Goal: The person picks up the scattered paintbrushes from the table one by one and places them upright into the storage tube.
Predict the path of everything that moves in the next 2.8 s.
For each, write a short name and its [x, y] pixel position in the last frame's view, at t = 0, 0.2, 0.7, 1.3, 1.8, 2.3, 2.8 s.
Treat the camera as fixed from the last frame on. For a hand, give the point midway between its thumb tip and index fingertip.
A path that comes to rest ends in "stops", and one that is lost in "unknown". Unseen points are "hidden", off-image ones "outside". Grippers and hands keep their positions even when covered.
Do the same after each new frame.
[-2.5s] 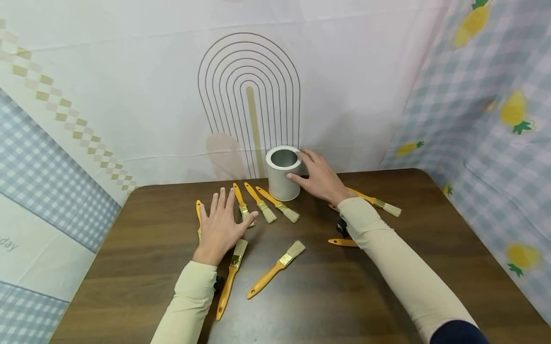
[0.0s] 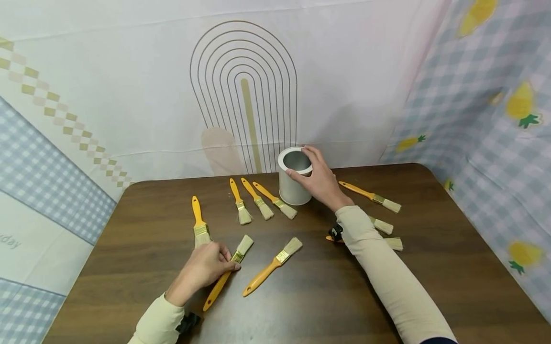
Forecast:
narrow orange-handled paintbrush: [231, 269] [231, 268] [237, 255] [244, 206] [256, 176] [269, 157] [275, 140]
left hand: [236, 265] [235, 264] [241, 247] [248, 200] [258, 172] [271, 151] [275, 134]

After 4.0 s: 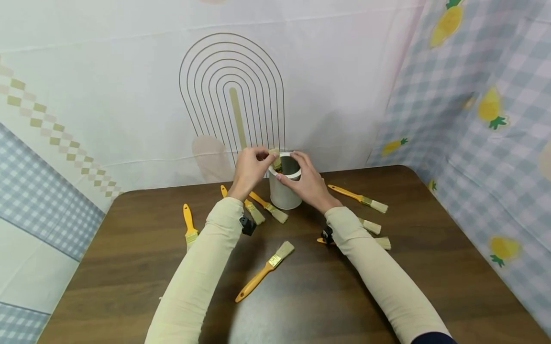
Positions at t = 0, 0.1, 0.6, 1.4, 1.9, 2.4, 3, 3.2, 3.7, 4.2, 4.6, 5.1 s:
wide orange-handled paintbrush: [189, 227] [189, 227] [189, 227] [191, 231] [195, 235] [197, 239] [197, 237] [197, 238] [201, 239] [204, 232] [212, 201] [241, 148]
left hand: [277, 156] [278, 157] [250, 158] [190, 227] [194, 233] [197, 244] [198, 235] [199, 234] [204, 237] [209, 227] [217, 192] [242, 142]

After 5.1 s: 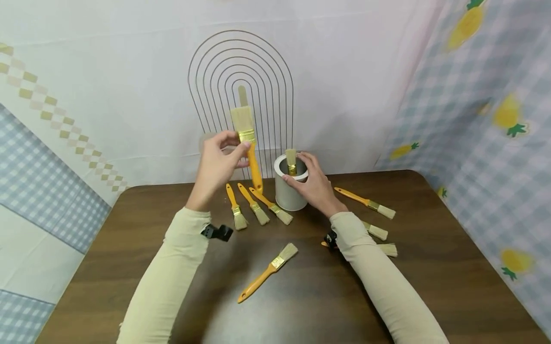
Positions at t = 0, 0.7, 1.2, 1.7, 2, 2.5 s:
wide orange-handled paintbrush: [249, 148] [277, 137] [284, 157] [288, 163] stops
left hand: [250, 142] [275, 129] [285, 155] [285, 165] [280, 165] [266, 210]

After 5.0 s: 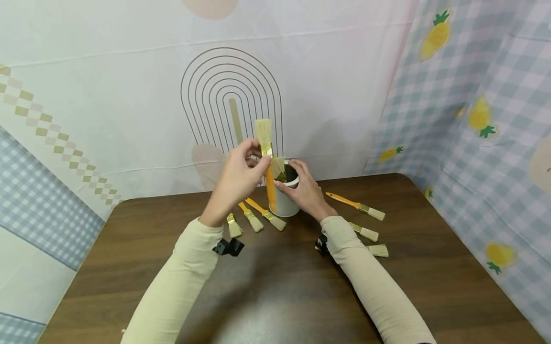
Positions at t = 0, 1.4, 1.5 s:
narrow orange-handled paintbrush: [268, 162] [291, 170] [292, 169]
left hand: [272, 156] [290, 166] [290, 162]

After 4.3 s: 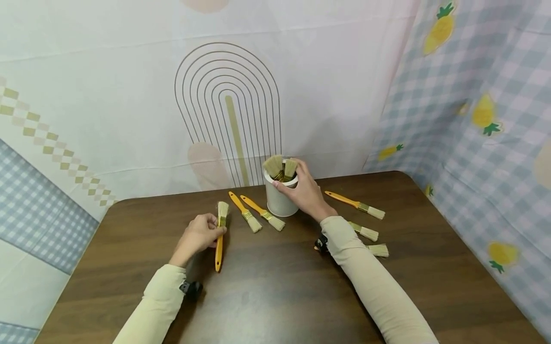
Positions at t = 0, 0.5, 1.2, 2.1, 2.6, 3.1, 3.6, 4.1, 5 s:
narrow orange-handled paintbrush: [220, 236] [228, 185] [264, 144] [274, 168] stops
narrow orange-handled paintbrush: [245, 212] [245, 212] [245, 212] [245, 212] [245, 212] [245, 213] [235, 219] [225, 234] [230, 229]
left hand: [224, 228] [232, 177] [265, 138] [275, 168] [256, 165] [246, 203] [235, 219] [226, 234] [235, 225]

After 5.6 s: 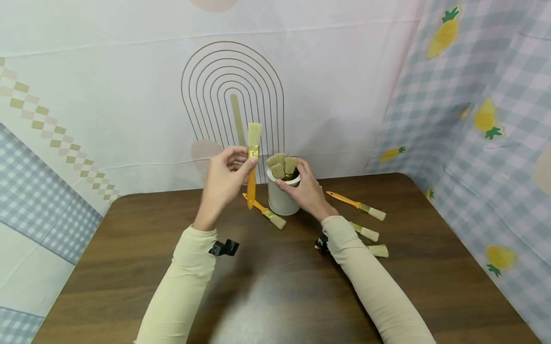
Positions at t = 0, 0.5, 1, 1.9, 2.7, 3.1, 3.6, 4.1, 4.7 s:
narrow orange-handled paintbrush: [252, 165] [280, 149] [287, 163] [291, 169] stops
narrow orange-handled paintbrush: [264, 211] [264, 211] [264, 211] [264, 211] [258, 216] [244, 223] [242, 228] [242, 228] [250, 174]
left hand: [257, 158] [282, 142] [291, 157] [268, 167] [257, 215] [245, 226] [246, 226] [248, 223] [254, 167]

